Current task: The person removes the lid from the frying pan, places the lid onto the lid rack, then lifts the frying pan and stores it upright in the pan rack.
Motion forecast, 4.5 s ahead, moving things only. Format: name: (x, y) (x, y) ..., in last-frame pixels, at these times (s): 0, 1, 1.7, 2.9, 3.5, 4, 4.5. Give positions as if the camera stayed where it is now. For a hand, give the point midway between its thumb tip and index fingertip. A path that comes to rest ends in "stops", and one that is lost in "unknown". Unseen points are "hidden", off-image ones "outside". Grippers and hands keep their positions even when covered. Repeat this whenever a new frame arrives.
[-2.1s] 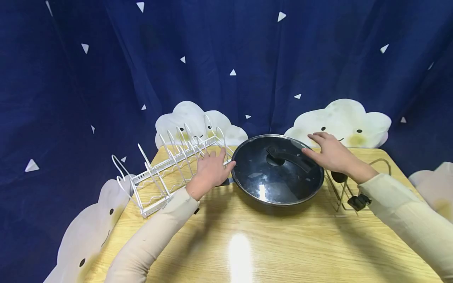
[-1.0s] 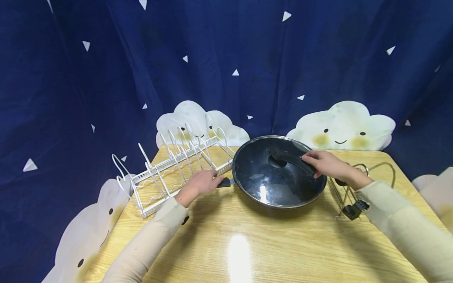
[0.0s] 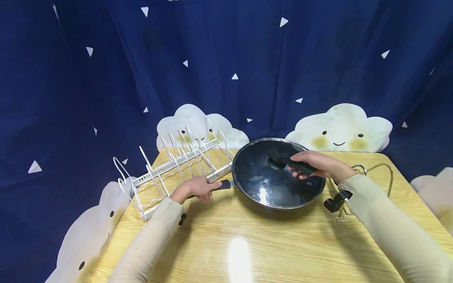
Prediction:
glass lid with black handle: (279, 172) (279, 172) (278, 173) (277, 173) (277, 171) (276, 165) (279, 156)
left hand: (218, 190) (216, 191) (216, 191) (216, 191) (218, 190) (220, 183) (225, 177)
right hand: (292, 161) (289, 164) (285, 165) (281, 164) (281, 163) (281, 159) (286, 152)

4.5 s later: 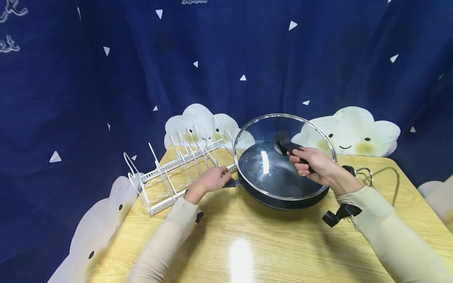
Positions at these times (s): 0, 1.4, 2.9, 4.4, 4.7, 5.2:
glass lid with black handle: (285, 156) (358, 149) (403, 145) (419, 148) (416, 150) (402, 156)
left hand: (231, 175) (282, 179) (342, 179) (355, 178) (353, 178) (351, 179)
right hand: (292, 152) (358, 161) (407, 169) (413, 168) (402, 174) (387, 179)

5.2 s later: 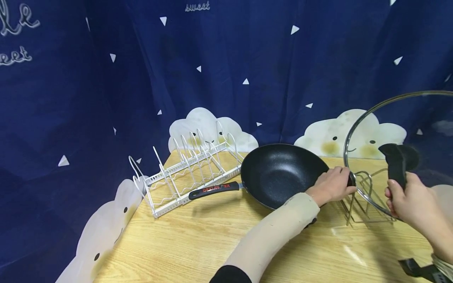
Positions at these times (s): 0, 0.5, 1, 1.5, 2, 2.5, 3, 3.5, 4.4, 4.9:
glass lid with black handle: (407, 159) (396, 169) (396, 173) (391, 173) (389, 171) (388, 171) (390, 173) (391, 175) (393, 173) (394, 172)
right hand: (392, 182) (379, 190) (376, 191) (371, 192) (367, 188) (364, 187) (363, 184) (358, 186) (360, 183) (364, 180)

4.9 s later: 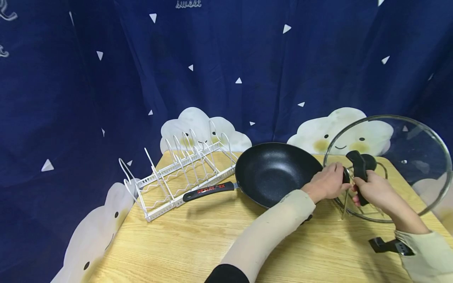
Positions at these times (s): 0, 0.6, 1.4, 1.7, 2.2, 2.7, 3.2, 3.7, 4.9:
left hand: (347, 174) (322, 177) (265, 182) (249, 184) (227, 189) (214, 189) (206, 188) (205, 191) (220, 202)
right hand: (357, 177) (357, 171) (300, 192) (280, 202) (252, 210) (235, 204) (228, 193) (226, 189) (231, 190)

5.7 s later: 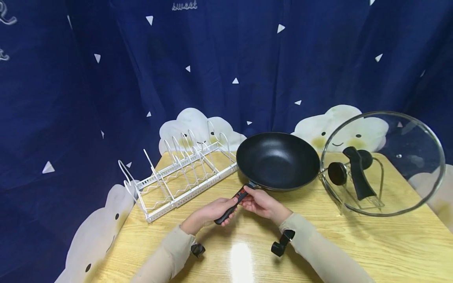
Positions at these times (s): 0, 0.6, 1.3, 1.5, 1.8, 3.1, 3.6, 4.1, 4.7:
black frying pan: (278, 161) (278, 159) (278, 159) (277, 159) (277, 158) (279, 159) (278, 159) (278, 160) (278, 152)
left hand: (239, 205) (253, 209) (265, 212) (267, 212) (272, 213) (290, 215) (291, 214) (291, 218) (294, 218)
right hand: (244, 191) (253, 193) (261, 196) (262, 197) (266, 198) (273, 192) stops

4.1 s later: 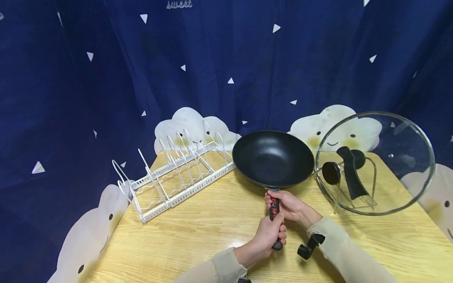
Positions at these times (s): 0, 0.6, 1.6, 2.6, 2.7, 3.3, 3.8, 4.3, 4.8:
black frying pan: (273, 160) (273, 152) (279, 130) (270, 108) (265, 109) (246, 106) (230, 106) (216, 112) (207, 118)
left hand: (285, 217) (288, 218) (284, 210) (283, 210) (282, 211) (277, 208) (271, 204) (267, 202) (261, 202)
right hand: (269, 193) (268, 191) (270, 176) (260, 177) (259, 178) (251, 181) (245, 180) (238, 181) (231, 182)

